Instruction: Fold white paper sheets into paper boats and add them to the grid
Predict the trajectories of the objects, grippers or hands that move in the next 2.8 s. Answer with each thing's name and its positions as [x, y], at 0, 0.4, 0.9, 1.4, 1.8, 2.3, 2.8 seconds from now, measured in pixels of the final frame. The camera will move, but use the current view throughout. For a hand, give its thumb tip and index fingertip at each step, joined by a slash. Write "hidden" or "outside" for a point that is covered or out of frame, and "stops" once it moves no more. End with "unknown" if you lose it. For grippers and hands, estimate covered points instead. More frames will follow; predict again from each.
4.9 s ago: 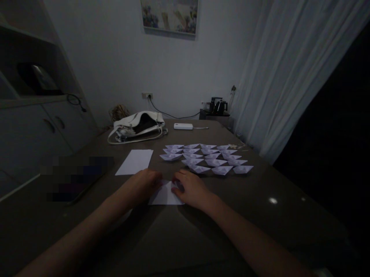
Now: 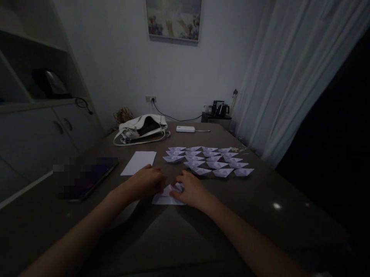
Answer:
left hand: [158, 188]/[160, 190] [150, 192]/[152, 195] [167, 182]/[169, 185] [171, 180]/[170, 182] [170, 179]/[170, 180] [172, 180]/[171, 180] [166, 185]/[165, 183]

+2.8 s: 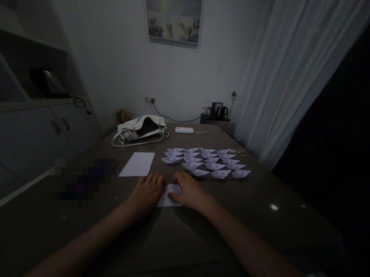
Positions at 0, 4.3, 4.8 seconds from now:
folded white paper sheet: [167, 196] [170, 208] [170, 207]
right hand: [170, 196]/[173, 183] [175, 204]/[170, 205] [175, 204]/[172, 205]

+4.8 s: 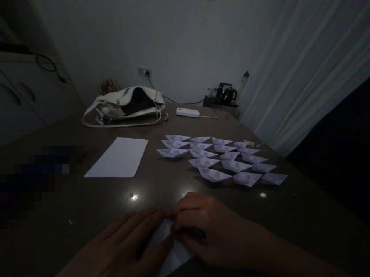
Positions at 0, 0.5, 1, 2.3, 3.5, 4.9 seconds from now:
right hand: [180, 238]/[174, 240] [176, 219]/[170, 220] [170, 209]/[173, 211] [199, 231]/[202, 224] [200, 236]/[203, 226] [180, 273]/[182, 247]

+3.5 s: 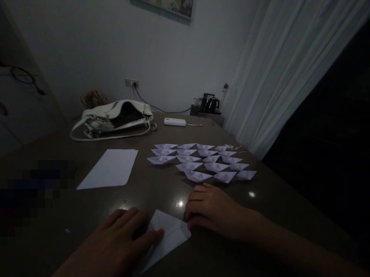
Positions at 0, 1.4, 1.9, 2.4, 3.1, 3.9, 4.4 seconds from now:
left hand: [139, 248]/[165, 235] [146, 244]/[154, 243] unknown
right hand: [186, 227]/[189, 220] [170, 257]/[171, 238] [164, 255]/[168, 242] [170, 239]/[170, 244] [166, 230]/[171, 231] [169, 226]/[174, 221] [171, 223]/[170, 221]

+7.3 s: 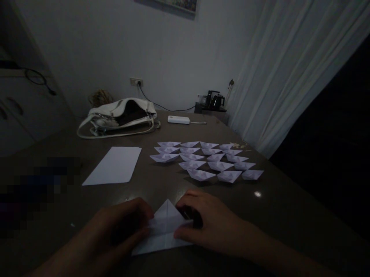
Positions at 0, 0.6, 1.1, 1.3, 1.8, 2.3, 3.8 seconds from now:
folded white paper sheet: [166, 229] [158, 232] [155, 229] [156, 233] [158, 226] stops
left hand: [149, 227]/[148, 227] [154, 245]/[154, 227] unknown
right hand: [176, 237]/[179, 216] [167, 234]/[165, 227] [165, 251]/[163, 234] [163, 258]/[161, 233] [164, 242]/[155, 201] [166, 238]/[158, 186] [169, 217]/[166, 210]

